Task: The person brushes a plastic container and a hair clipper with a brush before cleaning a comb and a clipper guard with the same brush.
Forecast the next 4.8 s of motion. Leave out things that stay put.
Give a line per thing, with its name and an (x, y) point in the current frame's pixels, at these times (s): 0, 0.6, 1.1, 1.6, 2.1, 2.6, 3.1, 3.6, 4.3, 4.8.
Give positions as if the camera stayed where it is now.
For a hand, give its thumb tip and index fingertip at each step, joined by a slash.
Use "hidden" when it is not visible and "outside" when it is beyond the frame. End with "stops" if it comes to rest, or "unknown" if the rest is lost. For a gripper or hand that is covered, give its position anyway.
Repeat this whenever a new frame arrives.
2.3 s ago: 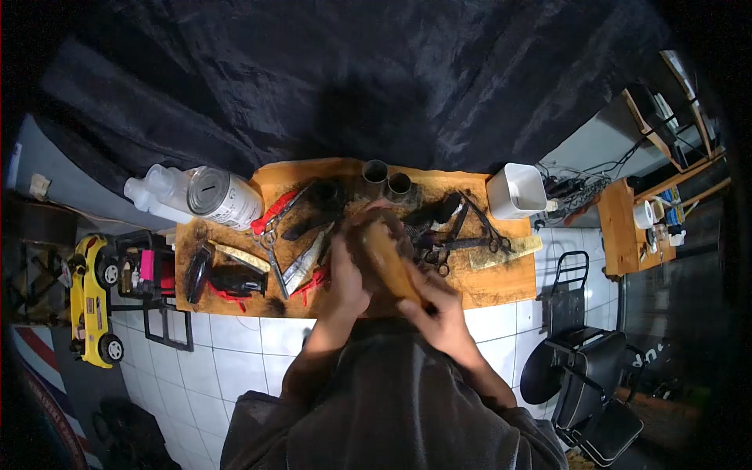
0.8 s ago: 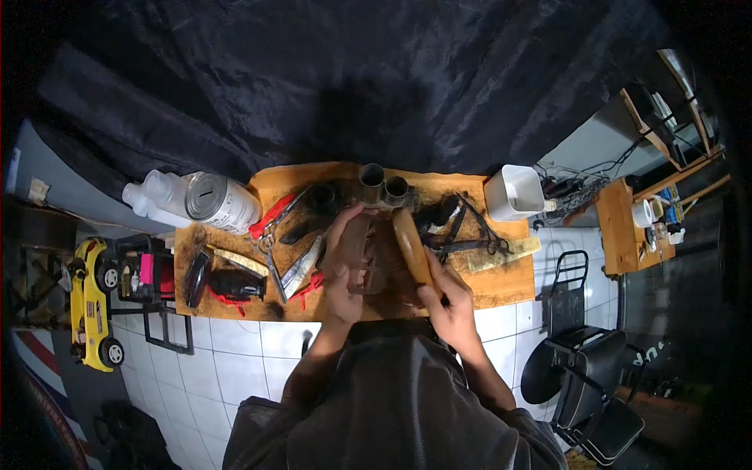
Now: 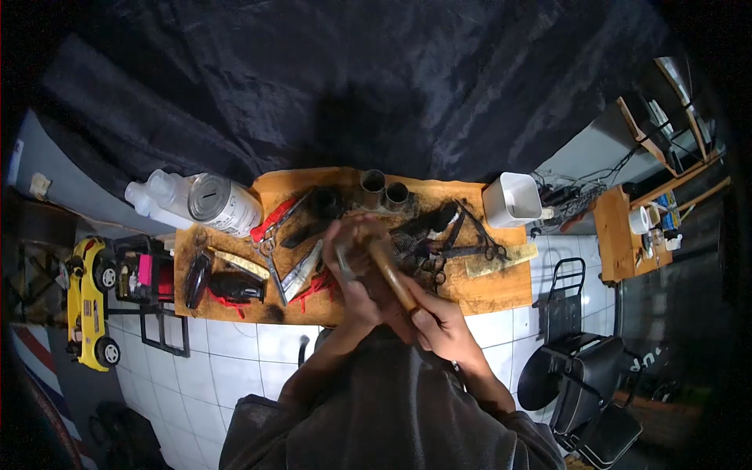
wooden brush with reddish bristles: (391, 280) (392, 305) (397, 294) (413, 301) (394, 286) (414, 259) (410, 290) (408, 306) (422, 254) (418, 272)
translucent gray plastic grid lid: (358, 253) (350, 261) (360, 251) (385, 264) (353, 247) (382, 272) (367, 250) (369, 249) (374, 275) (345, 249)
left hand: (350, 286)/(335, 219) (353, 298)/(326, 233) (360, 278)/(348, 218) (389, 301)/(377, 232) (307, 237)/(338, 203) (345, 238)/(384, 228) (335, 235)/(364, 209) (323, 237)/(358, 216) (358, 281)/(385, 289) (298, 230)/(348, 225)
right hand: (409, 314)/(403, 279) (413, 316)/(391, 301) (418, 305)/(393, 299) (429, 294)/(412, 320) (412, 314)/(414, 276) (426, 293)/(436, 256) (423, 321)/(426, 284) (417, 336)/(416, 293) (437, 296)/(437, 260) (428, 301)/(434, 269)

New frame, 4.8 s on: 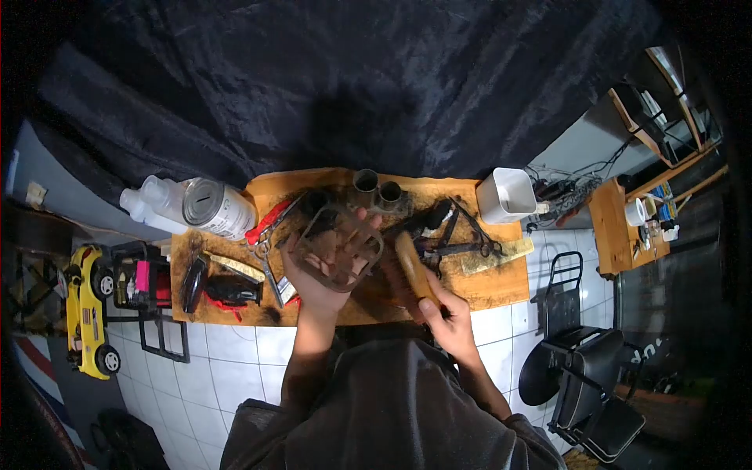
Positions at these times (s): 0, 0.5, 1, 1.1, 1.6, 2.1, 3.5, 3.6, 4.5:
wooden brush with reddish bristles: (412, 270) (386, 298) (429, 258) (387, 283) (411, 280) (429, 276) (380, 294) (388, 286) (467, 235)
translucent gray plastic grid lid: (338, 249) (379, 249) (385, 261) (395, 252) (380, 264) (372, 288) (381, 255) (375, 249) (395, 262)
left hand: (291, 231)/(340, 224) (329, 235)/(380, 215) (341, 234)/(390, 217) (351, 240)/(397, 219) (381, 270)/(390, 222) (387, 318)/(396, 280) (349, 245)/(387, 242) (367, 256)/(388, 243) (397, 281)/(397, 237)
right hand: (423, 299)/(429, 266) (398, 329)/(403, 286) (428, 297)/(443, 255) (404, 320)/(414, 275) (417, 319)/(427, 275) (437, 314)/(440, 270) (396, 327)/(402, 287) (400, 320)/(411, 278) (460, 270)/(476, 239)

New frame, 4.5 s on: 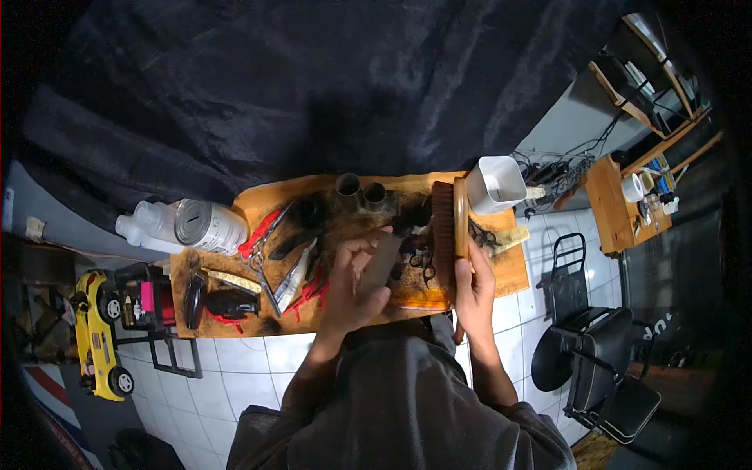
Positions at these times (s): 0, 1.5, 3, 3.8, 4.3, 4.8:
wooden brush with reddish bristles: (454, 229) (567, 214) (559, 196) stops
translucent gray plastic grid lid: (378, 264) (503, 198) (509, 181) stops
left hand: (380, 284)/(380, 239) (496, 236)/(478, 167) (503, 207)/(493, 151) (502, 212)/(497, 179) stops
right hand: (450, 266)/(463, 233) (534, 213)/(535, 211) (535, 191)/(537, 193) stops

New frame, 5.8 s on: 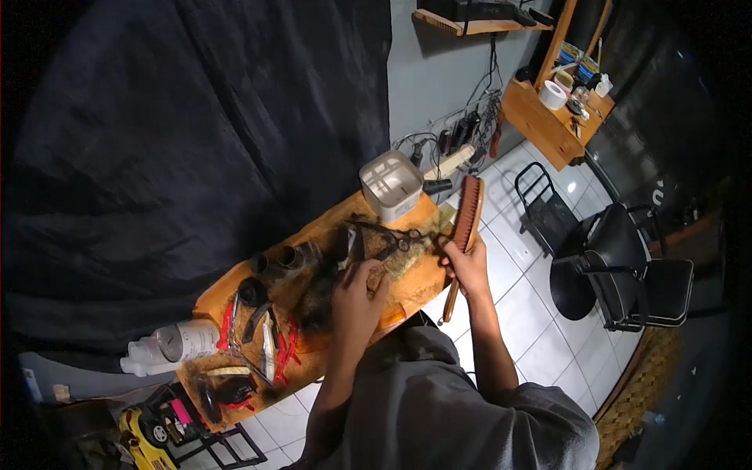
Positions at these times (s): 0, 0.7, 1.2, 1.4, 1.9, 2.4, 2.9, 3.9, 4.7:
wooden brush with reddish bristles: (469, 217) (467, 246) (487, 196) (469, 183) (453, 176) (474, 167) (465, 172) (378, 406) (384, 355)
large cream comb: (417, 244) (417, 244) (417, 244) (417, 244) (426, 222) (447, 209) (404, 231) (303, 334) (357, 312)
left hand: (388, 276)/(377, 264) (407, 308)/(400, 298) (429, 277)/(421, 270) (411, 278)/(400, 269) (414, 273)/(395, 269) (438, 284)/(429, 285) (439, 272)/(425, 258) (324, 339)/(345, 317) (338, 335)/(350, 311)
right hand: (444, 240)/(451, 235) (457, 273)/(469, 265) (469, 221)/(473, 218) (457, 208)/(460, 206) (447, 204)/(450, 203) (467, 199)/(470, 196) (452, 209)/(455, 206) (406, 415)/(380, 383) (425, 354)/(396, 329)

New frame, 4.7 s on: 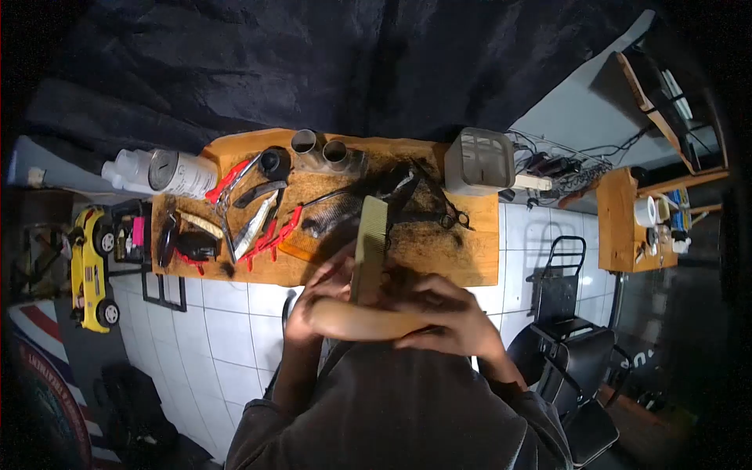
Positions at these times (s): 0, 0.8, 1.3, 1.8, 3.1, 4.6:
wooden brush with reddish bristles: (368, 321) (370, 253) (349, 270) (371, 258) (369, 218) (336, 226)
large cream comb: (369, 258) (361, 253) (353, 236) (358, 244) (328, 236) (366, 234)
left hand: (333, 262)/(359, 248) (346, 272)/(360, 248) (349, 261)/(349, 224) (334, 254)/(345, 236) (371, 261)/(360, 218) (363, 254)/(366, 228)
right hand: (404, 346)/(397, 306) (405, 290)/(400, 253) (392, 310)/(384, 271) (407, 298)/(404, 256) (402, 282)/(404, 222) (383, 276)/(377, 238)

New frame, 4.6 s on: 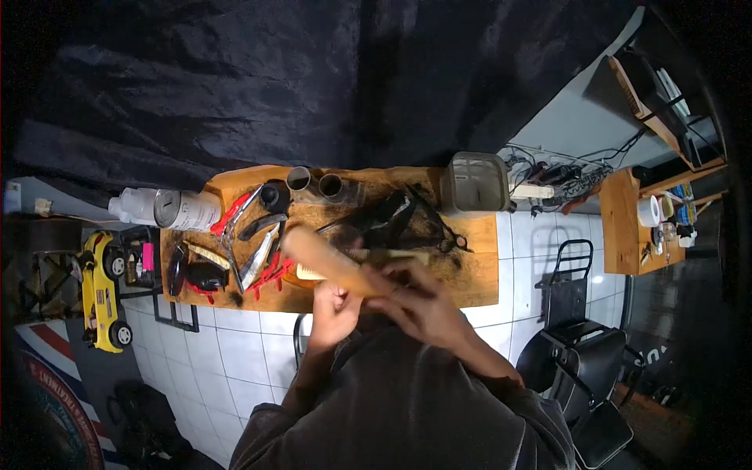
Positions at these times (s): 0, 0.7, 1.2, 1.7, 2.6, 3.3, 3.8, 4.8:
wooden brush with reddish bristles: (333, 264) (374, 229) (359, 253) (361, 314) (357, 325) (400, 227) (353, 298) (380, 258)
large cream comb: (367, 261) (373, 270) (374, 253) (323, 246) (345, 255) (342, 270) stops
left hand: (363, 284)/(364, 259) (368, 282)/(353, 238) (364, 280)/(369, 268) (317, 253)/(319, 223) (323, 242)/(355, 238) (322, 255)/(353, 250) (315, 250)/(349, 239) (316, 252)/(350, 240)
right hand: (380, 308)/(371, 275) (406, 277)/(408, 242) (396, 299)/(399, 260) (404, 338)/(398, 303) (409, 326)/(401, 294) (433, 265)/(440, 237) (395, 318)/(386, 293) (414, 298)/(412, 269)

